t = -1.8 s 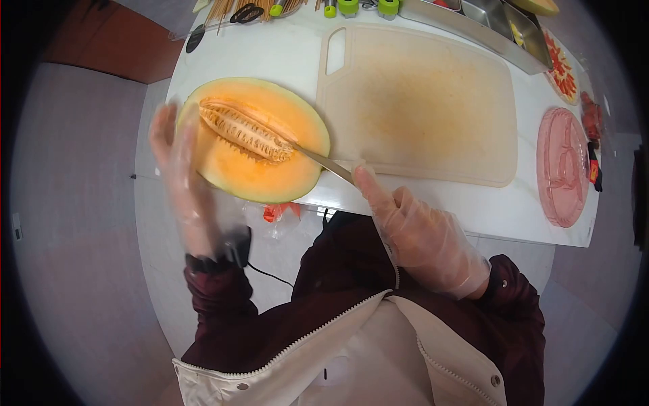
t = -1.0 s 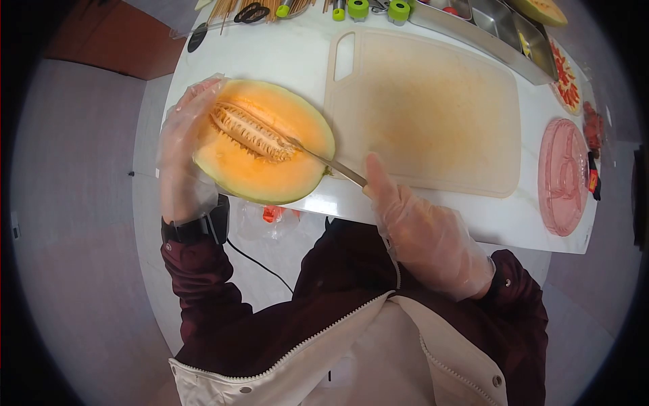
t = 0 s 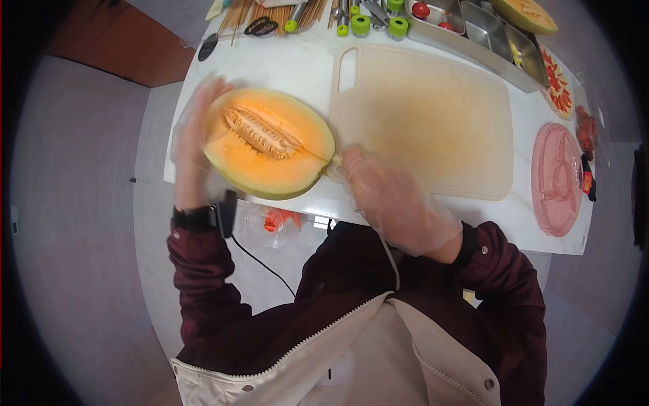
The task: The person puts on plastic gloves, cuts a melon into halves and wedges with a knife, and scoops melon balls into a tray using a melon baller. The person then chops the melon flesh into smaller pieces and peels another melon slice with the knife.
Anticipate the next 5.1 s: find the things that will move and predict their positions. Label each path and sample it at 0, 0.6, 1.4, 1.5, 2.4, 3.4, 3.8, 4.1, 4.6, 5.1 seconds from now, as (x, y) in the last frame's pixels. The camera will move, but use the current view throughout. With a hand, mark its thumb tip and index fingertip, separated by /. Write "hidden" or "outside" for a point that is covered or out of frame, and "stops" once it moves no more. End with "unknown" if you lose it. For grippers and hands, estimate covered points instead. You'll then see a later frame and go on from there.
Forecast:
orange melon half: (269, 142) (275, 149) (264, 137) (259, 135) (250, 133) (266, 123) (270, 116) (271, 114) (274, 110) (261, 125)
knife with pale handle: (331, 160) (331, 169) (327, 172) (323, 166) (284, 185) (337, 159) (342, 144) (338, 138) (335, 125) (325, 137)
left hand: (215, 101)/(224, 85) (317, 191)/(215, 141) (287, 186)/(206, 121) (289, 179)/(196, 135) (288, 161)/(212, 170) (184, 98)/(195, 74) (223, 59)/(246, 74) (232, 66)/(243, 75) (230, 68)/(246, 63) (294, 180)/(210, 144)
right hand: (355, 176)/(354, 166) (364, 200)/(364, 192) (354, 214)/(353, 193) (357, 208)/(356, 190) (330, 237)/(334, 214) (368, 203)/(356, 160) (376, 180)/(370, 165) (372, 182)/(359, 153) (358, 157)/(347, 125) (340, 173)/(339, 156)

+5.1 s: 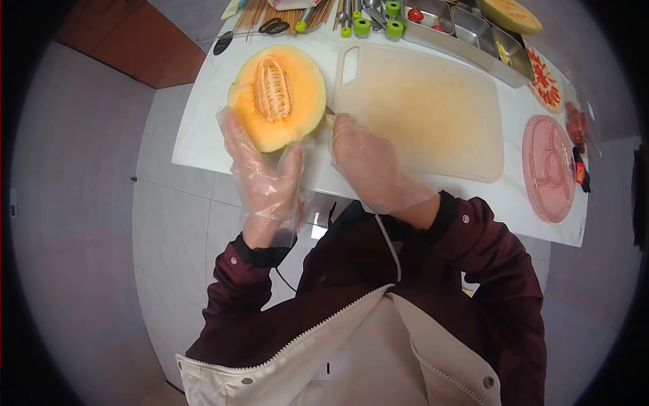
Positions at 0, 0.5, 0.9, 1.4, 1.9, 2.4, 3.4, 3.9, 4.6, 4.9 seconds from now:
orange melon half: (276, 97) (279, 95) (274, 89) (280, 82) (278, 82) (285, 82) (282, 80) (279, 84) (269, 75) (265, 72)
knife with pale handle: (330, 116) (329, 118) (327, 116) (334, 112) (331, 106) (332, 96) (332, 86) (329, 95) (323, 91) (310, 91)
left hand: (301, 149)/(229, 111) (316, 136)/(241, 100) (299, 122)/(223, 95) (311, 120)/(241, 89) (233, 79)/(228, 64) (275, 34)/(286, 41) (244, 93)/(208, 67) (304, 124)/(224, 98) (266, 100)/(214, 76) (233, 92)/(219, 78)
right hand: (342, 150)/(342, 133) (337, 157)/(340, 134) (347, 166)/(349, 139) (347, 150)/(352, 129) (345, 146)/(347, 124) (358, 135)/(354, 99) (345, 114)/(349, 106) (332, 128)/(342, 116) (339, 129)/(345, 117) (331, 143)/(337, 112)

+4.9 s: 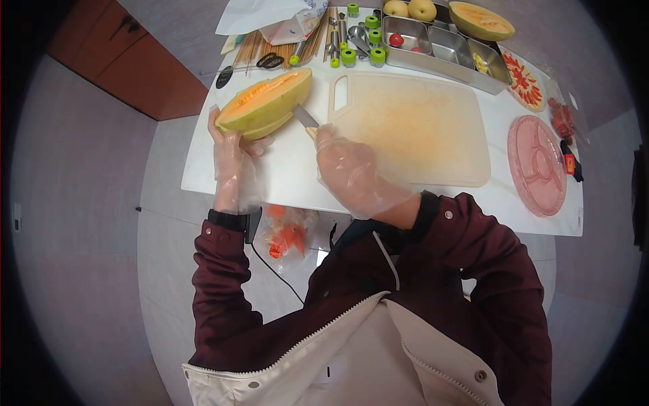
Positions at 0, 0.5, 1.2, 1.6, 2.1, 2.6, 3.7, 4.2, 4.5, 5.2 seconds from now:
knife with pale handle: (305, 119) (313, 125) (274, 157) (278, 158) (279, 148) (302, 144) (379, 106) (492, 121) (512, 120) (518, 128)
long melon wedge: hidden hidden hidden hidden hidden hidden (291, 145) (410, 150) (430, 145) (454, 137)
left hand: (237, 121)/(223, 109) (248, 139)/(228, 110) (216, 114)/(222, 114) (229, 114)/(238, 111) (223, 115)/(232, 112) (220, 111)/(231, 110) (233, 132)/(231, 115) (369, 139)/(360, 123) (228, 101)/(222, 99) (238, 98)/(255, 103)
right hand: (326, 164)/(330, 135) (336, 154)/(344, 144) (284, 186)/(285, 186) (283, 191)/(281, 187) (276, 167)/(275, 180) (307, 167)/(307, 178) (385, 125)/(358, 144) (467, 152)/(456, 148) (487, 144)/(477, 145) (495, 147)/(489, 143)

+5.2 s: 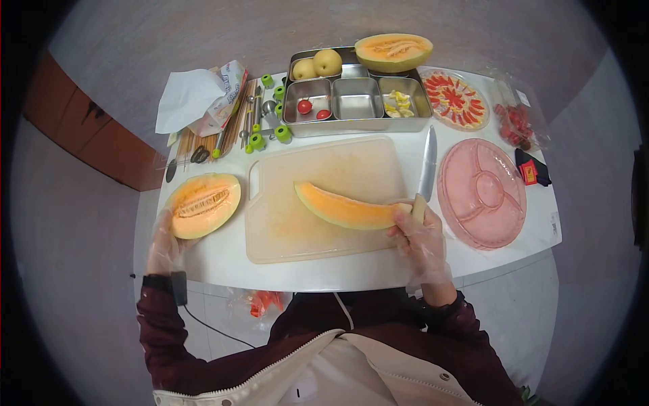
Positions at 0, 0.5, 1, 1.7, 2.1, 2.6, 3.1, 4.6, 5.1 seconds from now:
orange melon half: (203, 205) (193, 143) (349, 79) (210, 75) (160, 183) (178, 201) stops
knife with pale handle: (427, 178) (403, 176) (400, 181) (404, 182) (405, 180) (400, 174) (400, 176) (404, 198) (403, 200)
long melon wedge: (347, 211) (331, 210) (336, 211) (335, 214) (332, 214) (331, 214) (334, 213) stops
left hand: (172, 205)/(189, 202) (149, 155)/(177, 136) (313, 64)/(323, 71) (176, 87)/(193, 82) (133, 205)/(144, 191) (154, 221)/(160, 210) (164, 247)/(158, 241) (285, 233)/(288, 220) (290, 228)/(288, 217)
right hand: (397, 209)/(392, 204) (375, 208)/(373, 204) (376, 212)/(372, 209) (377, 215)/(372, 210) (378, 213)/(374, 209) (373, 206)/(372, 198) (379, 208)/(380, 192) (406, 225)/(399, 223) (413, 230)/(414, 212)

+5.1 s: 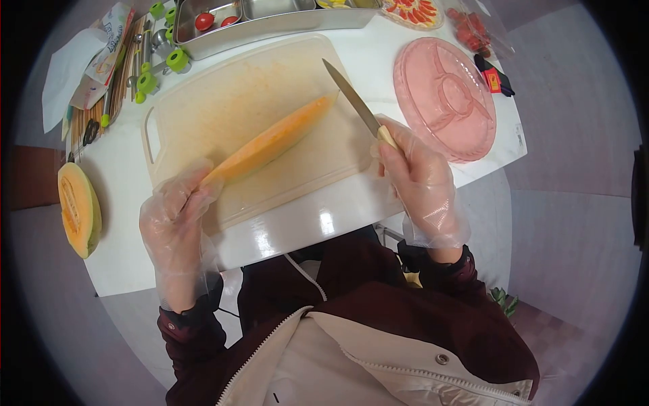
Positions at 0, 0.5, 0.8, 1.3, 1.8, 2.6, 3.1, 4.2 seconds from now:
knife with pale handle: (363, 110) (365, 113) (363, 112) (366, 113) (368, 114) (369, 115) (374, 120) (378, 110)
long melon wedge: (269, 143) (273, 142) (274, 142) (277, 141) (281, 140) (285, 139) stops
right hand: (385, 149)/(380, 125) (387, 151)/(383, 121) (386, 150)/(385, 119) (386, 150)/(387, 120) (389, 151)/(390, 123) (389, 146)/(382, 131) (397, 148)/(389, 134) (404, 137)/(393, 143)

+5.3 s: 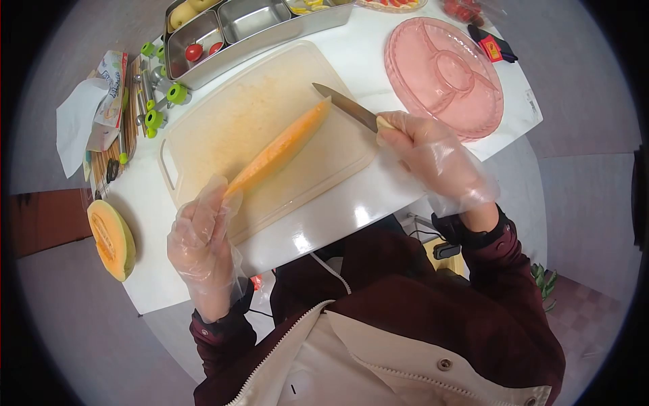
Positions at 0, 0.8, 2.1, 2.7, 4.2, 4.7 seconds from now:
knife with pale handle: (358, 112) (373, 115) (362, 106) (312, 123) (371, 77) (372, 81)
long melon wedge: (279, 151) (280, 149) (276, 153) (268, 161) stops
left hand: (221, 206)/(219, 185) (219, 207)/(218, 182) (218, 203)/(217, 193) (212, 216)/(184, 183) (142, 181)/(142, 174) (142, 189)/(137, 179)
right hand: (385, 134)/(379, 128) (401, 133)/(390, 129) (388, 123)/(376, 124) (365, 155)/(344, 114) (399, 114)/(391, 89) (406, 117)/(396, 92)

